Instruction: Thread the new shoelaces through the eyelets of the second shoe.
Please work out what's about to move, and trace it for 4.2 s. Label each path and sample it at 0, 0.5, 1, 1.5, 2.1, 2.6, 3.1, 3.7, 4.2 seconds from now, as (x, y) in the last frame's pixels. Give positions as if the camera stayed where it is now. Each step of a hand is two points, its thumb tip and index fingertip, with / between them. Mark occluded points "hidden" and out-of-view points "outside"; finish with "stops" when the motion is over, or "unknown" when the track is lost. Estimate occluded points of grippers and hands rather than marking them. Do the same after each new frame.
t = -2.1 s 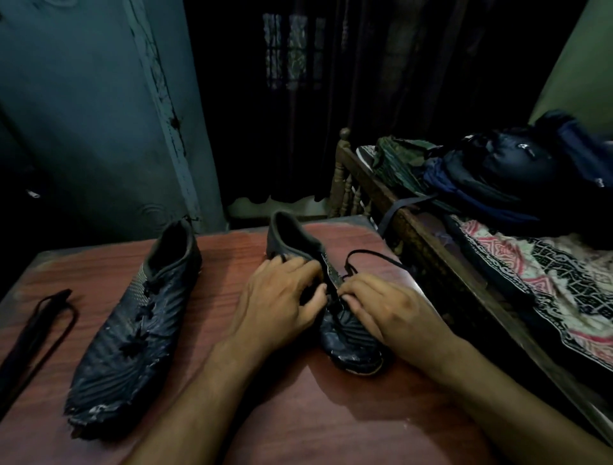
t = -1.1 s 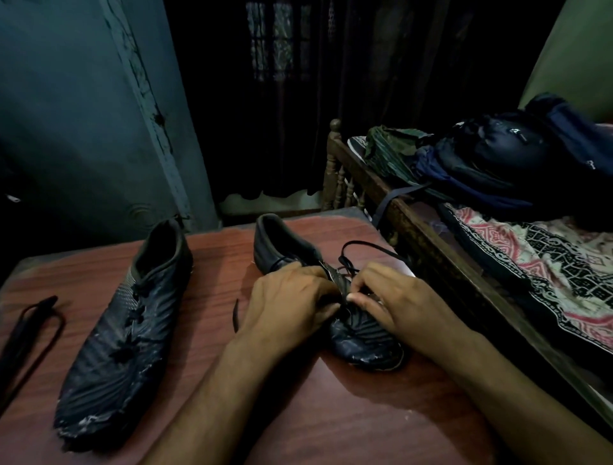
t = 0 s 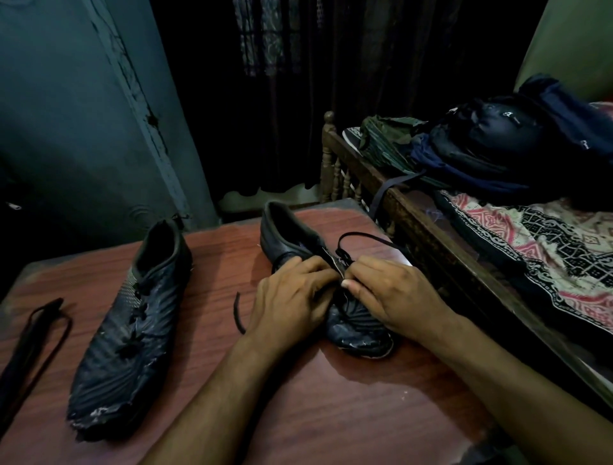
black shoelace: (343, 267) (341, 269) (337, 274) (337, 279) (335, 281) (333, 278) (334, 281) (333, 288) (337, 290)
left hand: (338, 286)/(338, 278) (334, 278)/(328, 287) (331, 291)/(332, 285) (332, 296)/(330, 292) (331, 290)/(325, 290) (327, 290)/(323, 295) (330, 289)/(329, 293) (328, 298)/(331, 291) (332, 294)/(332, 294)
right hand: (345, 278)/(352, 281) (347, 293)/(338, 282) (342, 281)/(340, 278) (348, 297)/(339, 289) (337, 283)/(346, 282) (331, 282)/(345, 292) (340, 297)/(344, 294) (336, 292)/(348, 296) (340, 296)/(351, 297)

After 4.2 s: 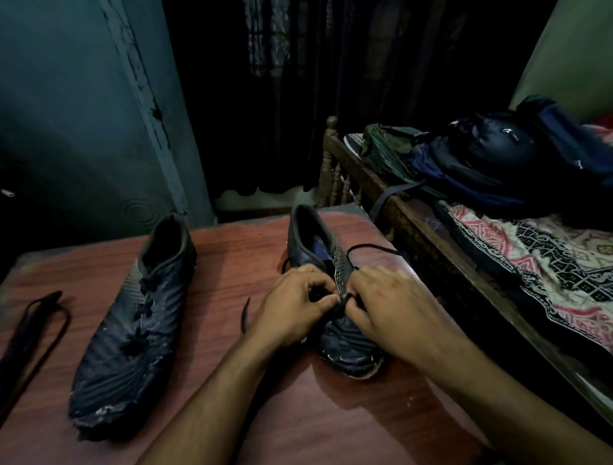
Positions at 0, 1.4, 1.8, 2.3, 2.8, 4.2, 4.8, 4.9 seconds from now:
dark ribbed sports shoe: (335, 293) (335, 296) (338, 294) (330, 304) (318, 319) (330, 308) stops
black shoelace: (345, 293) (350, 284) (346, 284) (342, 313) stops
left hand: (339, 297)/(340, 297) (324, 276)/(323, 266) (339, 288)/(335, 273) (303, 256)/(299, 259) (296, 244)/(275, 242) (331, 323)/(336, 315) (332, 318)/(333, 318) (330, 316)/(329, 320)
right hand: (348, 299)/(358, 301) (346, 312)/(343, 306) (352, 306)/(358, 304) (348, 326)/(353, 315) (336, 338)/(342, 328) (344, 328)/(355, 320) (344, 327)/(348, 317) (342, 327)/(348, 317)

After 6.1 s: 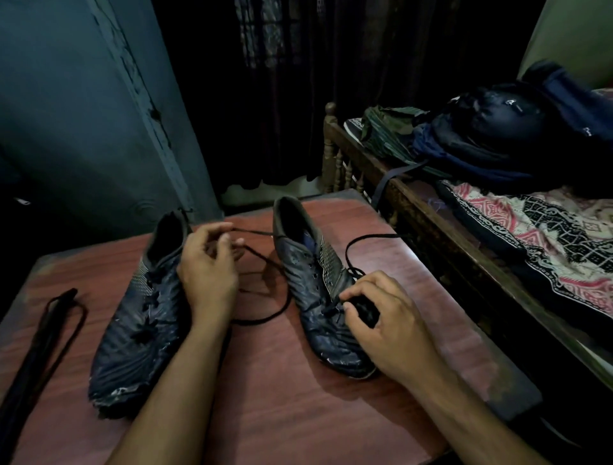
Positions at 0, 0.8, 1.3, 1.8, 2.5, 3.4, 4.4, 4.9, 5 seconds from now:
dark ribbed sports shoe: (320, 290) (323, 292) (317, 294) (317, 285) (313, 288) (305, 297) (305, 297) (305, 297) (306, 291)
black shoelace: (283, 273) (334, 302) (329, 302) (331, 298) (290, 255) (244, 288) (304, 273) (300, 272) (297, 273)
left hand: (224, 234)/(232, 225) (306, 276)/(307, 247) (302, 256)/(291, 255) (292, 251)/(283, 246) (293, 257)/(283, 241) (149, 211)/(180, 182) (263, 248)/(266, 238) (266, 235)/(264, 238) (269, 240)/(264, 240)
right hand: (348, 303)/(343, 301) (348, 304)/(342, 301) (347, 304)/(343, 302) (347, 291)/(380, 301) (266, 156)/(251, 198) (258, 195)/(240, 217) (345, 304)/(351, 296) (349, 316)/(342, 313) (329, 316)/(322, 305)

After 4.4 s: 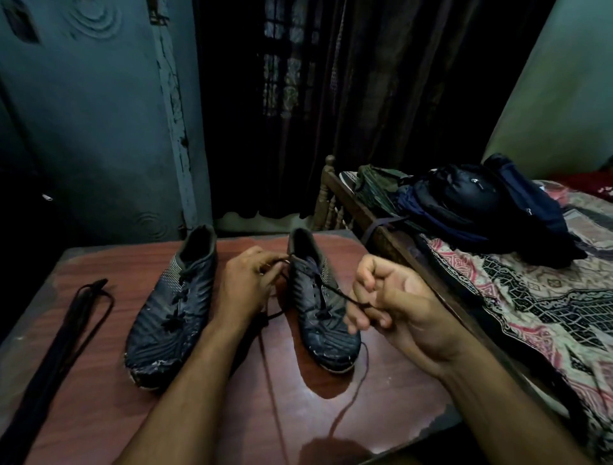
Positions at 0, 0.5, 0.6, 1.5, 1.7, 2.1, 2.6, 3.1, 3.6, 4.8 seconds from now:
dark ribbed sports shoe: (320, 301) (320, 301) (319, 299) (293, 263) stops
black shoelace: (321, 283) (312, 285) (309, 287) (279, 276) (279, 275) (279, 278) (278, 277) (281, 278) (279, 277) (298, 256)
left hand: (280, 264)/(284, 256) (288, 253)/(287, 255) (288, 258)/(286, 257) (276, 266)/(272, 256) (275, 268)/(272, 256) (274, 269)/(272, 261) (274, 268)/(271, 261) (281, 273)/(280, 264) (278, 271)/(275, 260) (281, 257)/(281, 259)
right hand: (361, 300)/(367, 292) (348, 324)/(344, 321) (331, 325)/(326, 315) (294, 266)/(297, 266) (290, 261)/(290, 263) (289, 267)/(286, 263) (287, 267)/(286, 267) (285, 270)/(286, 272) (285, 270)/(286, 270) (336, 228)/(340, 232)

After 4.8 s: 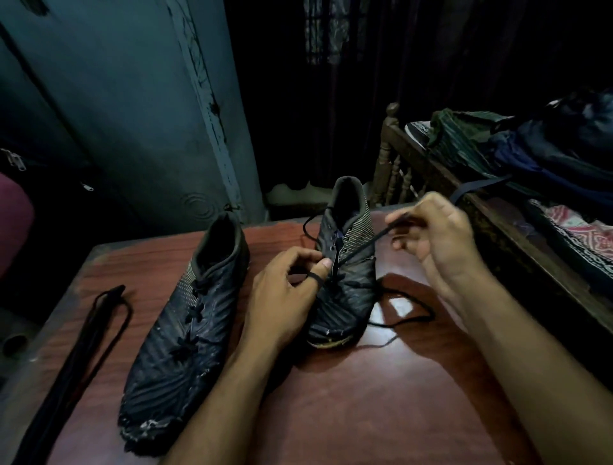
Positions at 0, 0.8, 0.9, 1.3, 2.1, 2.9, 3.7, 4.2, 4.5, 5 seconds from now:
dark ribbed sports shoe: (343, 265) (345, 264) (346, 264) (352, 263) (355, 265) (359, 268) (372, 272) (369, 268) (370, 269) (366, 278)
black shoelace: (352, 253) (354, 259) (360, 257) (377, 258) (384, 245) (356, 278) (369, 279) (398, 248) (396, 265) (381, 254)
left hand: (327, 257)/(327, 259) (320, 276)/(316, 273) (325, 286)/(313, 274) (335, 291)/(342, 270) (333, 293)/(347, 270) (361, 300)/(350, 261) (377, 310)/(356, 259) (379, 309)/(357, 260) (383, 304)/(363, 242) (366, 262)/(379, 262)
right hand: (410, 208)/(417, 215) (378, 221)/(390, 240) (394, 208)/(393, 225) (458, 186)/(450, 202) (422, 193)/(421, 226) (361, 255)/(384, 258) (378, 241)/(410, 259) (438, 175)/(438, 220) (398, 192)/(415, 240) (385, 208)/(419, 251)

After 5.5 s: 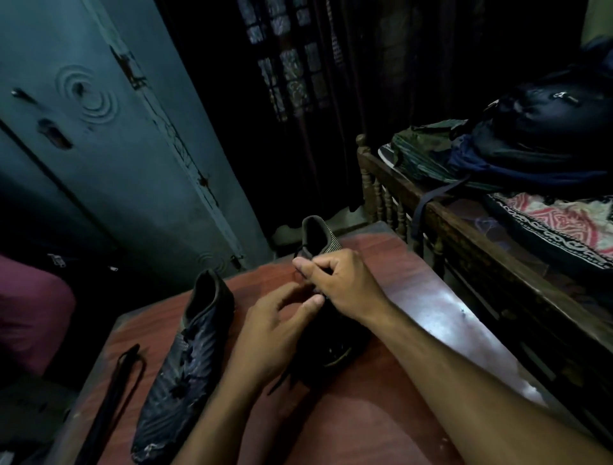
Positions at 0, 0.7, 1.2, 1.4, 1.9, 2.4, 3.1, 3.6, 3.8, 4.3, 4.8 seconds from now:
dark ribbed sports shoe: (333, 309) (333, 309) (333, 309) (333, 309) (329, 295) (309, 299) (306, 316) stops
black shoelace: (312, 291) (303, 300) (306, 292) (290, 311) (305, 302) (287, 305) (292, 310) (291, 313) (293, 313) (297, 317) (302, 298)
left hand: (318, 296)/(322, 283) (297, 305)/(276, 265) (293, 302)/(294, 299) (304, 303)/(301, 288) (291, 301)/(296, 299) (279, 298)/(274, 308) (289, 310)/(288, 306) (294, 310)/(288, 302) (295, 312)/(290, 307) (296, 315)/(291, 301) (294, 314)/(290, 299)
right hand: (298, 259)/(329, 285) (303, 263)/(334, 283) (305, 255)/(337, 279) (284, 277)/(318, 300) (333, 280)/(310, 251) (307, 298)/(313, 274) (303, 309)/(310, 287) (303, 311)/(310, 290) (302, 313)/(297, 283) (299, 312)/(298, 308) (317, 264)/(323, 266)

